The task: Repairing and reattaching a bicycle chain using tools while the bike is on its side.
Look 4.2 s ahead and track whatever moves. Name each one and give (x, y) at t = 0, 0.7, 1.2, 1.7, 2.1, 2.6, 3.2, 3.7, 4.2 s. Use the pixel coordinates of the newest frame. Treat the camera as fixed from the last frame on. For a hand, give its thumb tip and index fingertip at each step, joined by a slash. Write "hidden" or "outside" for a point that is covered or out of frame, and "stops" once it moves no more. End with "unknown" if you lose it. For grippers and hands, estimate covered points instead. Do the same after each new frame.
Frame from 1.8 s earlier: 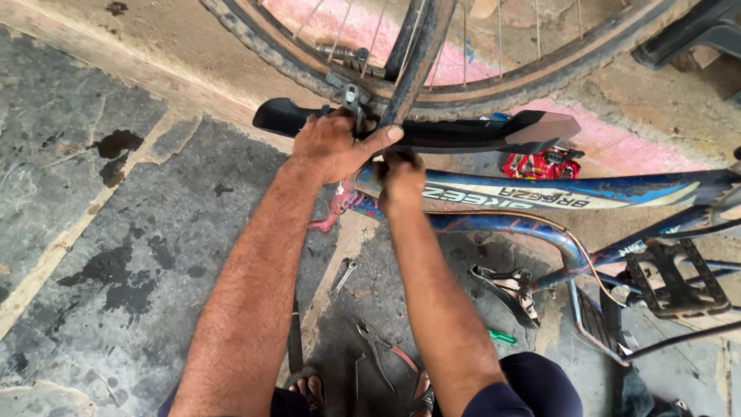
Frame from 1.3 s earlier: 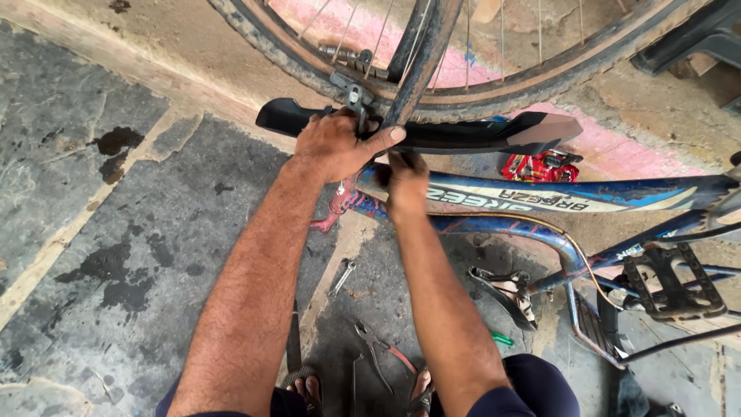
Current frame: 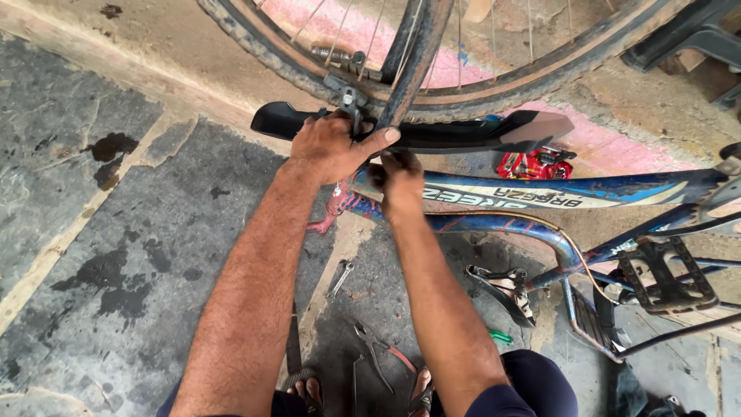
black plastic mudguard: (426, 137) (422, 134) (419, 133) stops
right hand: (384, 152)/(385, 149) (379, 155)/(379, 145) (379, 150)/(380, 144) (377, 156)/(374, 152) (372, 147)/(371, 141) (376, 144)/(375, 141) (386, 148)/(390, 143) (384, 146)/(383, 145) (383, 148)/(382, 148)

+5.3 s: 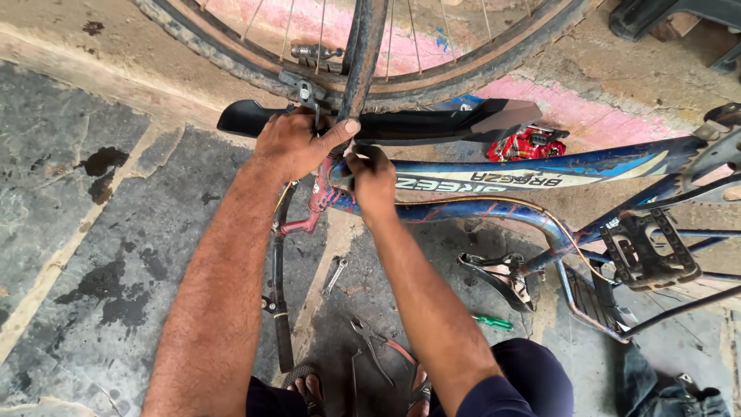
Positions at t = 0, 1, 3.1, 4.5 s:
blue bicycle: (469, 180) (488, 179) hidden (508, 176)
left hand: (358, 129)/(319, 140) (252, 160)/(231, 142) (140, 333)/(128, 318) (336, 158)/(323, 154)
right hand: (351, 155)/(352, 148) (369, 185)/(389, 151) unknown

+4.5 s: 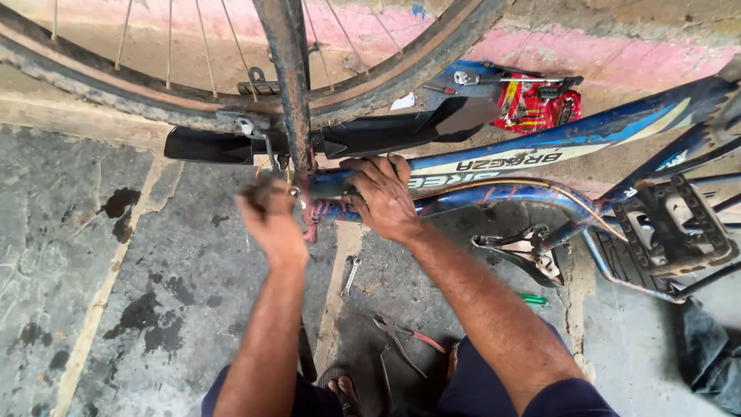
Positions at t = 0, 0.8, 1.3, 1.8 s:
blue bicycle: (486, 166) (456, 166) (511, 187) (548, 202)
left hand: (291, 184)/(279, 182) (255, 157)/(256, 165) unknown

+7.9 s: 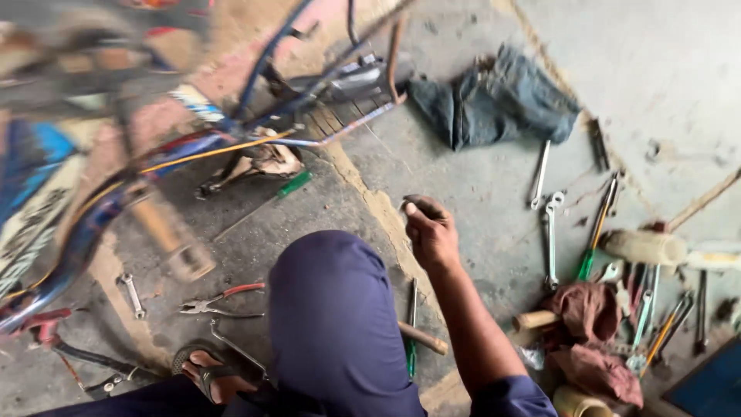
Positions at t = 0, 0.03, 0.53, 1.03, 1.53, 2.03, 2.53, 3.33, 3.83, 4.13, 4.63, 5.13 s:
blue bicycle: (41, 208) (40, 221) (65, 211) (91, 202) outside (8, 247) (18, 246) (28, 258) (26, 251) (18, 250) outside (9, 249)
left hand: (68, 325)/(45, 292) (63, 327)/(40, 294) outside outside outside outside outside outside outside outside outside outside
right hand: (409, 208)/(409, 199) (403, 211)/(405, 199) (377, 236)/(372, 223) unknown

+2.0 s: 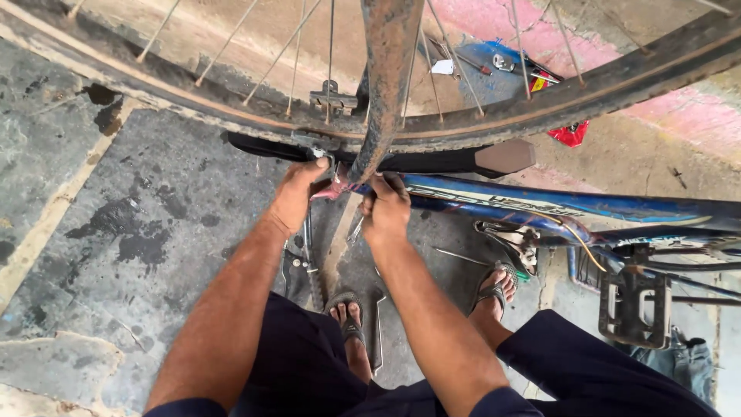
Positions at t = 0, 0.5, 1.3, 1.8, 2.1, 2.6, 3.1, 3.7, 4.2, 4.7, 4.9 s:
blue bicycle: (492, 199) (485, 199) (475, 205) (472, 199) (474, 196) (479, 195) (481, 196) (484, 204) (482, 198) stops
left hand: (320, 161)/(337, 165) (313, 156)/(317, 158) (302, 150)/(307, 155) (298, 143)/(305, 159) (298, 143)/(306, 159) (294, 144)/(302, 160) (291, 141)/(303, 154) (300, 148)/(305, 161) stops
right hand: (377, 172)/(379, 177) (363, 172)/(370, 169) (364, 169)/(370, 170) (361, 189)/(365, 183) (377, 196)/(379, 193) (360, 178)/(368, 169) (370, 169)/(381, 161) (370, 168)/(372, 164) (371, 170)/(367, 168) (363, 175)/(365, 166) (368, 173)/(374, 167)

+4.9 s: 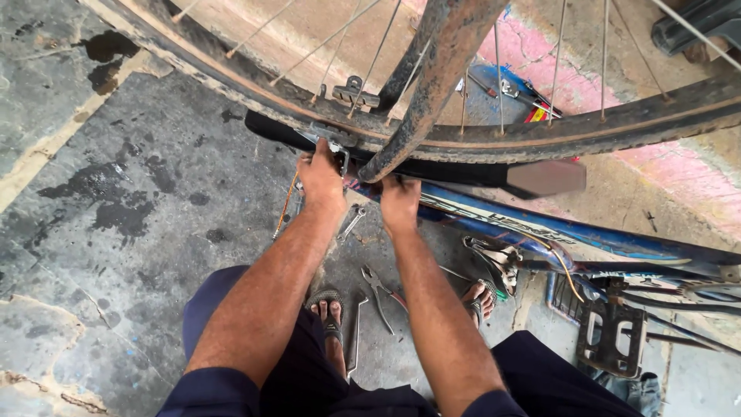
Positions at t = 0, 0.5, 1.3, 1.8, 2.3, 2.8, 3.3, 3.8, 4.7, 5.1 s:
left hand: (324, 140)/(325, 148) (333, 144)/(334, 143) (336, 141)/(334, 139) (337, 141)/(336, 141) (341, 142)/(340, 145) (338, 143)/(338, 147) (336, 142)/(336, 142) (338, 143)/(335, 139) (339, 144)/(333, 148) (350, 158)/(349, 156)
right hand: (382, 173)/(388, 169) (384, 174)/(382, 169) (377, 172)/(377, 165) (381, 167)/(375, 168) (384, 173)/(375, 175) (383, 177)/(380, 179) (381, 171)/(375, 179) (380, 170)/(372, 174) stops

